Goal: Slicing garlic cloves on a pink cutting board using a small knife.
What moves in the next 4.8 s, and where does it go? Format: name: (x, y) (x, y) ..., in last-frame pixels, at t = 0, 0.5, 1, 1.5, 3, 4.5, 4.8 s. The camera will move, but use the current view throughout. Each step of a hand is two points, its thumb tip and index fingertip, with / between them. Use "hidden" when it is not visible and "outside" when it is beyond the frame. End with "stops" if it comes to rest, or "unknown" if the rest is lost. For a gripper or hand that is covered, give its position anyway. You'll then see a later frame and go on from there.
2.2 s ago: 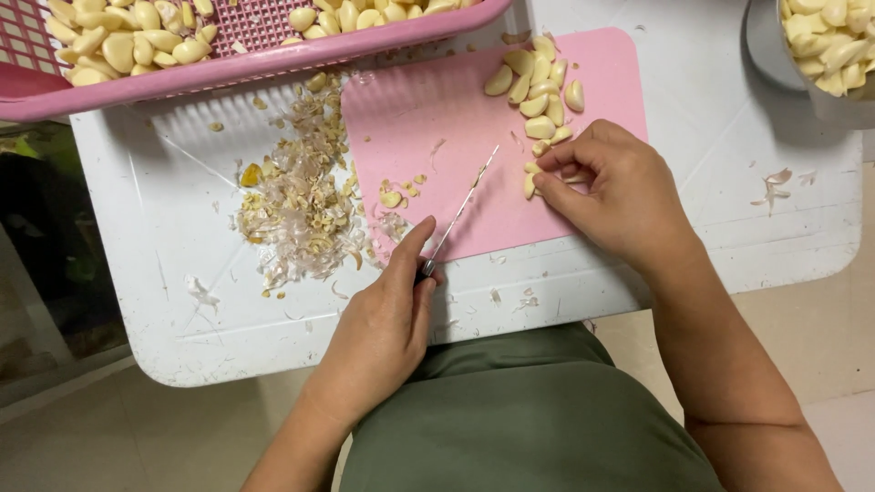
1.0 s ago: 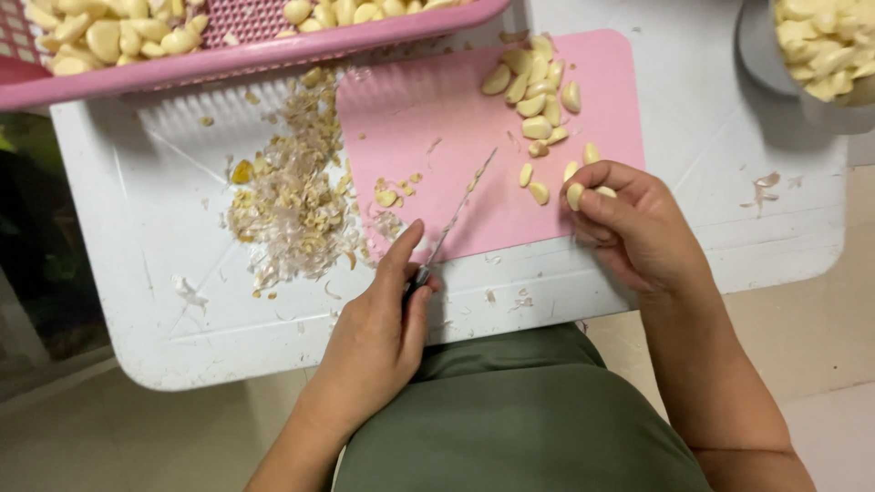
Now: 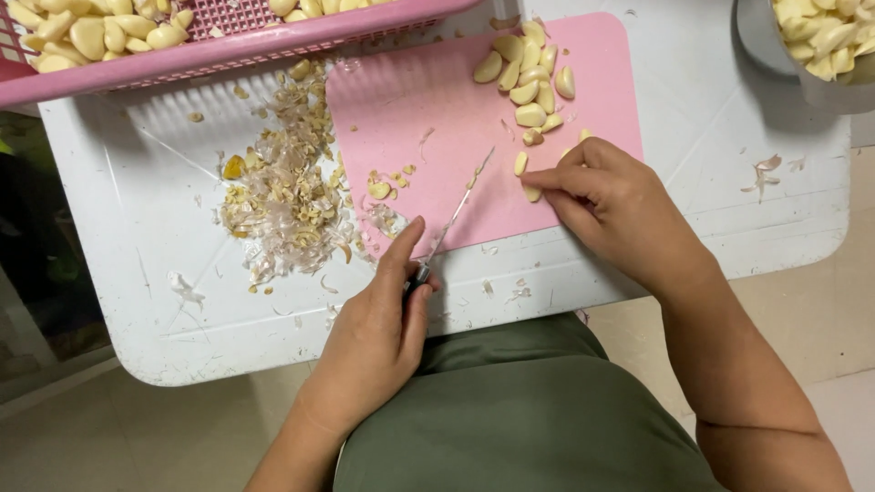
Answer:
small knife: (448, 225) (460, 225) (462, 226) (421, 214) (455, 236) (446, 224) (446, 223)
handful of peeled garlic cloves: hidden hidden hidden (594, 186) (602, 196) (559, 185) (600, 142)
peeled garlic clove: (532, 193) (487, 204) (487, 205) (594, 180) hidden hidden hidden
slim peeled garlic clove: (520, 163) (520, 163) (520, 163) (520, 163) (564, 187) hidden hidden
peeled garlic clove: (585, 134) (585, 134) (585, 134) (585, 134) (585, 134) (528, 190) hidden
left hand: (427, 296)/(421, 229) (427, 303)/(442, 247) (423, 305)/(444, 249) (385, 297)/(405, 238) (416, 301)/(429, 235) (417, 292)/(417, 222) (418, 290)/(418, 220)
right hand: (549, 193)/(524, 177) (489, 214)/(487, 196) (488, 214)/(486, 198) (593, 187)/(582, 176) (570, 193)/(563, 184) (516, 196)/(528, 185) (561, 143)/(555, 131)

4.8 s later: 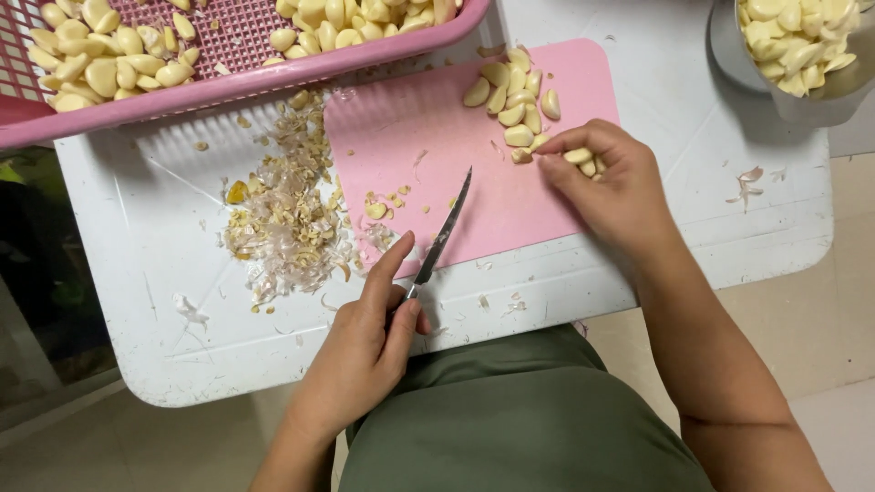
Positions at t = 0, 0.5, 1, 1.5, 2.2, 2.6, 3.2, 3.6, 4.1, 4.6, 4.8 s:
small knife: (439, 241) (436, 240) (455, 238) (513, 226) (522, 221) (505, 194) (474, 218) (478, 227) (494, 229) stops
handful of peeled garlic cloves: (584, 160) (568, 191) (579, 176) (580, 210) (581, 211) (613, 185) (574, 163) (564, 189) (562, 209) stops
small garlic clove with skin: (521, 156) (521, 173) (538, 173) (542, 199) (543, 201) (598, 189) hidden hidden hidden hidden hidden
small peeled garlic clove: (539, 141) (539, 141) (539, 141) (539, 141) (539, 141) (539, 141) (530, 163) (524, 190) (524, 203) stops
left hand: (413, 306)/(412, 239) (410, 306)/(409, 238) (430, 310)/(439, 245) (462, 307)/(490, 245) (465, 311)/(499, 243) (452, 290)/(484, 224) (434, 298)/(453, 227) (440, 303)/(459, 236) (452, 308)/(473, 252) (446, 310)/(476, 251) (440, 316)/(476, 250)
right hand: (547, 161)/(541, 151) (530, 200)/(528, 193) (535, 182)/(538, 172) (543, 203)/(546, 201) (544, 204)/(548, 203) (598, 196)/(595, 189) (542, 168)/(539, 159) (537, 194)/(525, 176) (531, 210)/(533, 204) (529, 203)/(528, 195) (528, 203)/(531, 198)

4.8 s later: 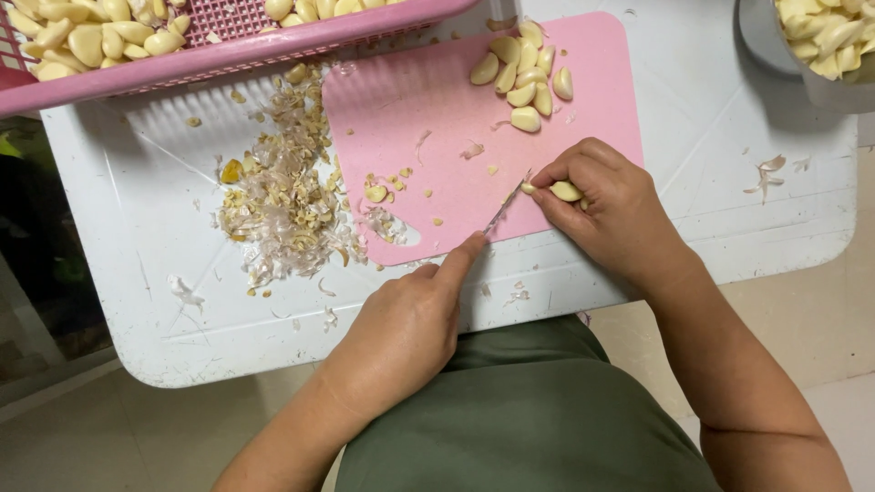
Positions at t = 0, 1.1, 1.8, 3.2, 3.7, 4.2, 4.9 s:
small knife: (502, 210) (500, 210) (522, 154) (348, 201) (354, 203) (353, 199) (433, 188)
handful of peeled garlic cloves: (566, 193) (570, 190) (522, 226) outside hidden hidden hidden
small peeled garlic clove: (528, 187) (564, 174) (514, 213) hidden hidden hidden hidden
left hand: (441, 305)/(480, 237) (467, 273)/(480, 219) (487, 216)/(487, 188) (384, 242)/(356, 204) (380, 241)/(356, 202) (384, 239)/(366, 198) (420, 261)/(424, 213)
right hand: (536, 189)/(539, 184) (569, 179)/(557, 178) (521, 212)/(507, 213) outside outside outside/(452, 1) (504, 121)/(503, 111)

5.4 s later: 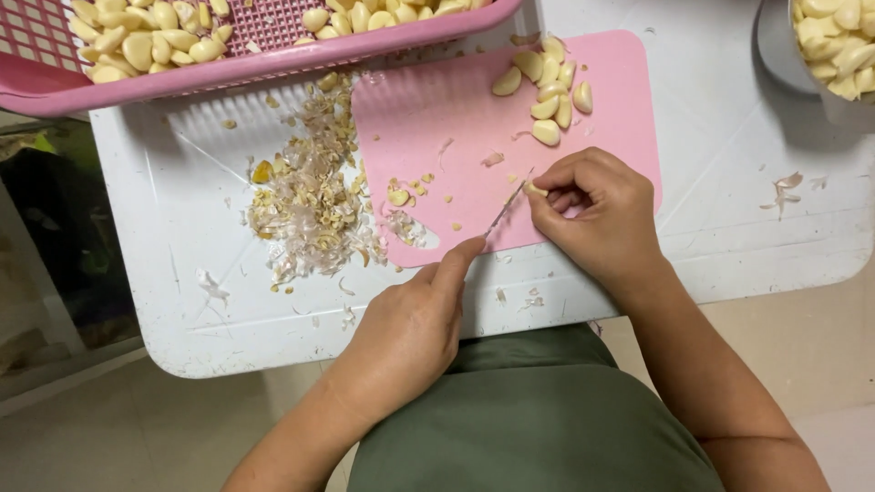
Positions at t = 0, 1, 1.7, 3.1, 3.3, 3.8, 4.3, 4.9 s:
small knife: (502, 215) (464, 189) (505, 199) (493, 196) (519, 179) (531, 212) (544, 229) (549, 224)
peeled garlic clove: (536, 190) (610, 152) hidden (572, 216) (573, 215) (577, 212) hidden hidden
plump garlic clove: (545, 133) (545, 133) (541, 178) (558, 193) (548, 195) (538, 203) stops
left hand: (448, 300)/(477, 244) (427, 275)/(448, 222) (453, 280)/(479, 228) (466, 253)/(488, 215) (469, 238)/(488, 209) (486, 253)/(490, 205) (501, 264)/(512, 214) (501, 257)/(519, 215)
right hand: (532, 189)/(537, 189) (582, 158)/(580, 143) (539, 185)/(546, 171) (573, 194)/(555, 180) (561, 206)/(552, 187) (540, 223)/(544, 189) (539, 233)/(542, 189) (541, 237)/(544, 191)

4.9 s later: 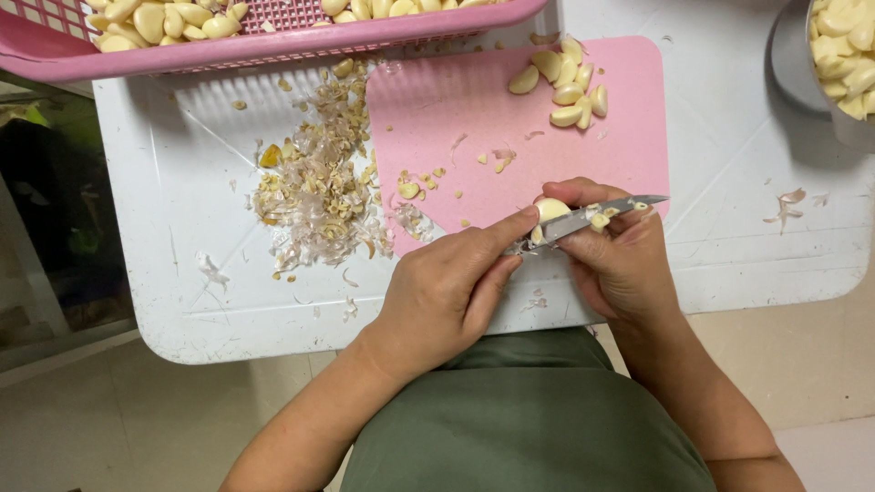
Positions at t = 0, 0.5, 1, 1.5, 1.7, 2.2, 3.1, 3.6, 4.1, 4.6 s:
small knife: (567, 224) (571, 214) (541, 197) (525, 179) (534, 213) (559, 231) (530, 205) (561, 221) (534, 218) (540, 214)
left hand: (517, 255)/(538, 214) (507, 248)/(534, 215) (495, 240)/(523, 207) (485, 229)/(508, 195) (495, 247)/(514, 201) (503, 264)/(530, 222) (491, 249)/(515, 208) (499, 260)/(528, 221) (494, 255)/(518, 209) (497, 254)/(526, 217)
right hand: (551, 238)/(556, 193) (550, 234)/(558, 195) (550, 234)/(553, 195) (557, 231)/(550, 196) (558, 228)/(550, 193) (551, 231)/(543, 194) (555, 225)/(546, 187) (549, 230)/(540, 201) (554, 227)/(543, 196) (555, 231)/(550, 200)

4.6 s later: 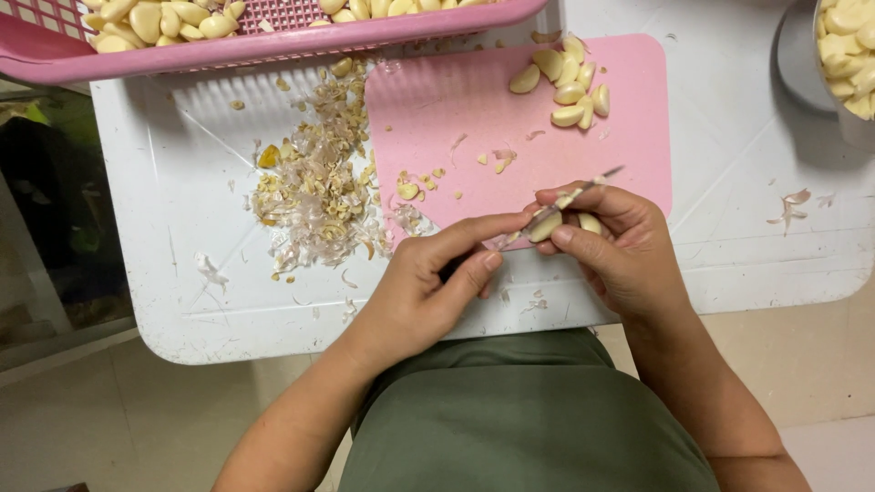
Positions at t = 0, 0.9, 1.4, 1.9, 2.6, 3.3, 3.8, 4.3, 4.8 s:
small knife: (540, 217) (554, 223) (554, 220) (528, 211) (521, 195) (547, 227) (500, 189) (554, 235) (561, 231)
left hand: (497, 258)/(526, 220) (498, 261)/(527, 222) (496, 260)/(526, 219) (488, 251)/(511, 209) (486, 242)/(506, 205) (495, 265)/(523, 221) (477, 239)/(495, 197) (507, 273)/(528, 224) (501, 268)/(531, 226)
right hand: (556, 233)/(551, 201) (545, 233)/(547, 174) (541, 232)/(546, 170) (551, 224)/(542, 183) (542, 234)/(539, 180) (542, 230)/(540, 171) (544, 221)/(536, 189) (555, 228)/(557, 212) (554, 232)/(550, 202)

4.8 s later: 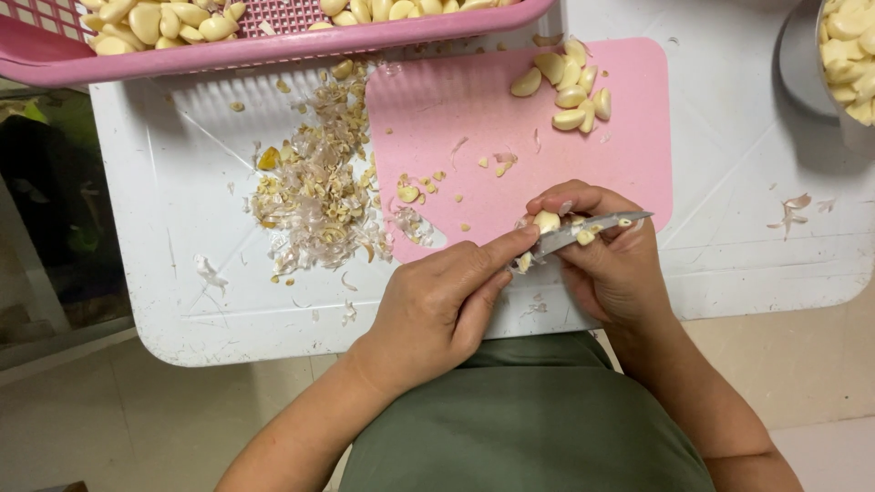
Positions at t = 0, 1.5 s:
small knife: (561, 238) (512, 203)
left hand: (500, 275)/(531, 233) (485, 248)/(508, 203)

